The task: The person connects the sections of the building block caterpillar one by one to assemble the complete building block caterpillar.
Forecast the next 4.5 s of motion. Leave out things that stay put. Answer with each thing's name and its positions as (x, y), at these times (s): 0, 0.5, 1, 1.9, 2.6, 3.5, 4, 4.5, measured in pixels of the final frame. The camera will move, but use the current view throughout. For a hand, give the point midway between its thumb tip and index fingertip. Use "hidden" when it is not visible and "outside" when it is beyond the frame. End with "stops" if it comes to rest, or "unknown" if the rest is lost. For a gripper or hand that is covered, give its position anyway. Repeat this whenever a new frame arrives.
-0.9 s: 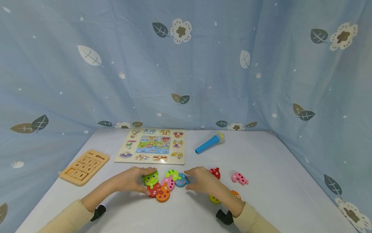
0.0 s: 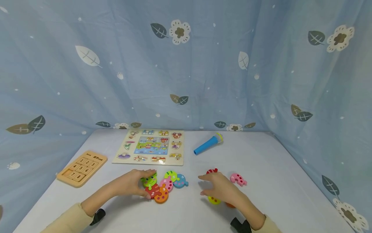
yellow caterpillar block: (214, 199) (214, 199) (215, 197) (214, 197) (208, 194) (197, 192) (193, 188) (190, 187)
right hand: (198, 188) (208, 194) (214, 199) (213, 202) (207, 199) (197, 195) (192, 191) (189, 190)

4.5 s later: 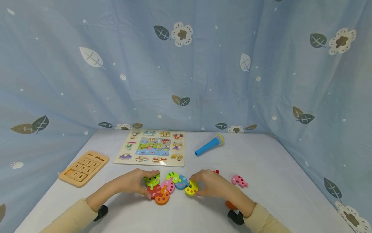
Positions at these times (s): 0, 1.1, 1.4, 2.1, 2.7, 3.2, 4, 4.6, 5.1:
red caterpillar block: (216, 172) (216, 172) (216, 172) (216, 172) (214, 177) (214, 176) (214, 175) (206, 176) (201, 176)
right hand: (190, 191) (189, 188) (188, 189) (198, 182) (209, 183) (214, 180) (213, 180) (205, 180) (201, 180)

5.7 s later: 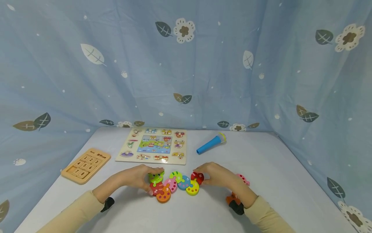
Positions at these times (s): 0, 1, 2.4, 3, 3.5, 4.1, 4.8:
pink caterpillar block: (243, 179) (243, 179) (243, 179) (243, 179) (241, 180) (240, 179) (232, 178)
right hand: (196, 181) (196, 182) (225, 187) (236, 187) (243, 184) (240, 182) (231, 181)

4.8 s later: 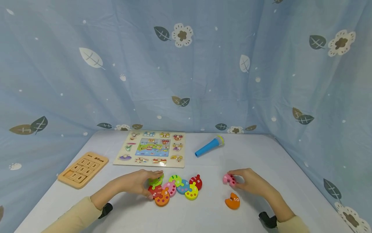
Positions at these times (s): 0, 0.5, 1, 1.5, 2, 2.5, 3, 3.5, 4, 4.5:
pink caterpillar block: (230, 180) (221, 179) (209, 174) (201, 172) (200, 174) stops
right hand: (230, 183) (221, 182) (210, 178) (200, 175) (200, 176) (199, 177) (199, 179) (203, 177) (217, 189) (232, 199)

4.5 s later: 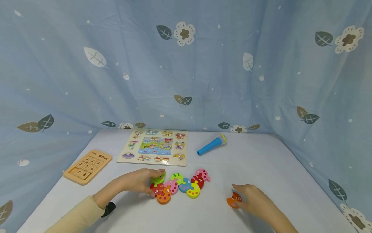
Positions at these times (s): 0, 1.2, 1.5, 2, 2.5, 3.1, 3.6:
orange caterpillar tail block: (234, 201) (233, 200) (229, 197) (224, 193) (219, 189) (213, 182) (211, 179)
right hand: (233, 198) (232, 203) (229, 201) (222, 197) (217, 192) (211, 185) (208, 182)

